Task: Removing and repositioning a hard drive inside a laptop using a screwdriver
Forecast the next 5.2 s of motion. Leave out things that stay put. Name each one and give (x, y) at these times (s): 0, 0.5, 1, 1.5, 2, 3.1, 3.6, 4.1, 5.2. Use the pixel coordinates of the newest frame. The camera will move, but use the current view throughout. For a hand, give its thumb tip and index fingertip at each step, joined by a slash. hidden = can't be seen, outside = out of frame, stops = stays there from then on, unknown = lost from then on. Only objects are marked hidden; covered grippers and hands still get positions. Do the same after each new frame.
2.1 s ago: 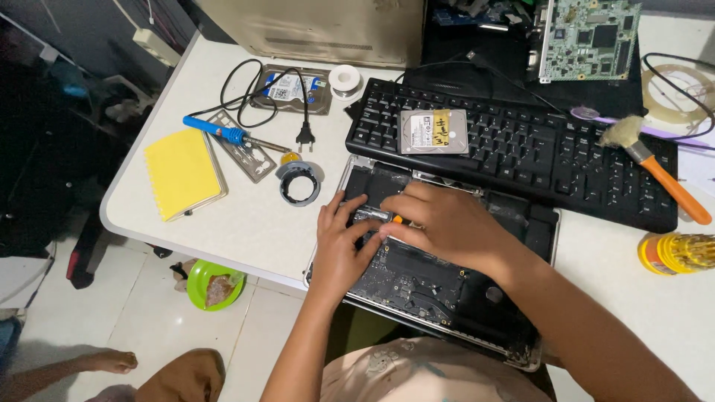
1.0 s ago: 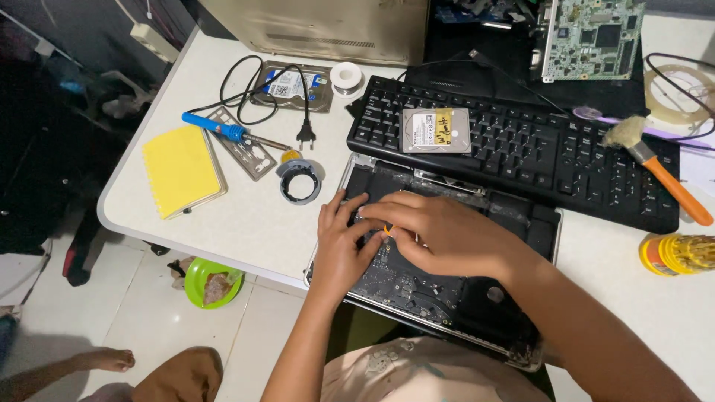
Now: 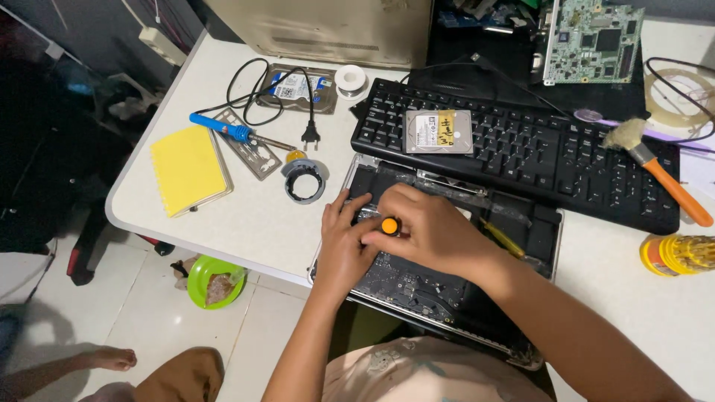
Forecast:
orange and black screwdriver: (390, 227) (400, 227) (396, 218) (400, 217) (400, 227) (397, 224) (402, 232) (402, 219) (394, 228)
right hand: (372, 238)/(386, 222) (399, 238)/(388, 235) (379, 230)/(366, 207) (392, 226)/(395, 218) (403, 242)/(375, 224) (391, 232)/(387, 226) (382, 251)/(377, 237) (389, 231)/(404, 221) (382, 240)/(374, 227)

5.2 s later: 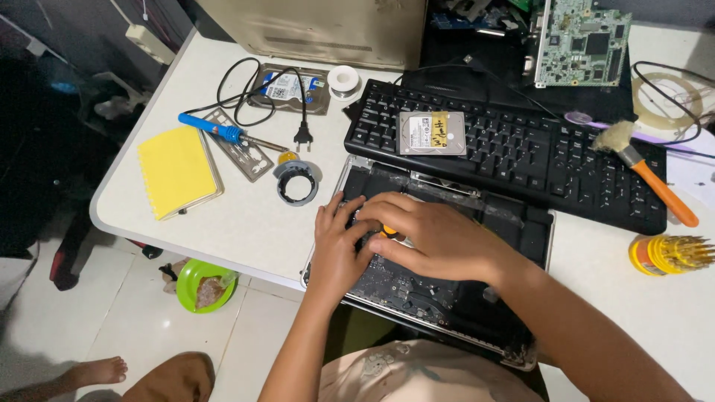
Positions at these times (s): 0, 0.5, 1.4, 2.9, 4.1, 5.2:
right hand: (376, 244)/(367, 230) (370, 237)/(404, 231) (374, 237)/(392, 227) (393, 235)/(371, 225) (362, 236)/(385, 232) (385, 236)/(383, 221)

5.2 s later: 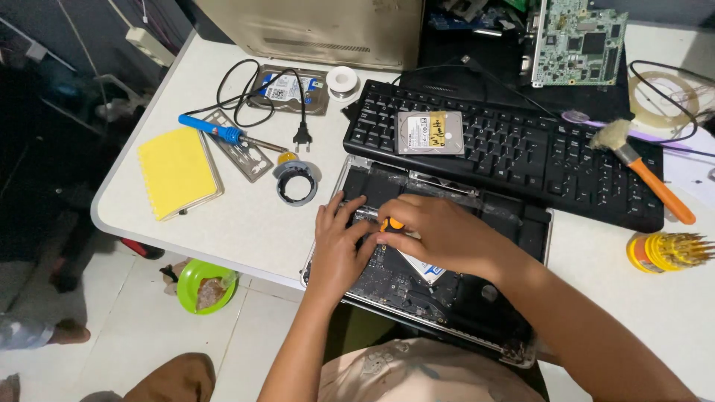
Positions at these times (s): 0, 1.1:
orange and black screwdriver: (391, 224) (490, 166)
hard drive with white and blue label: (421, 255) (437, 247)
left hand: (379, 236)/(377, 233) (407, 275)/(444, 217)
right hand: (384, 237)/(381, 222) (511, 150)/(495, 149)

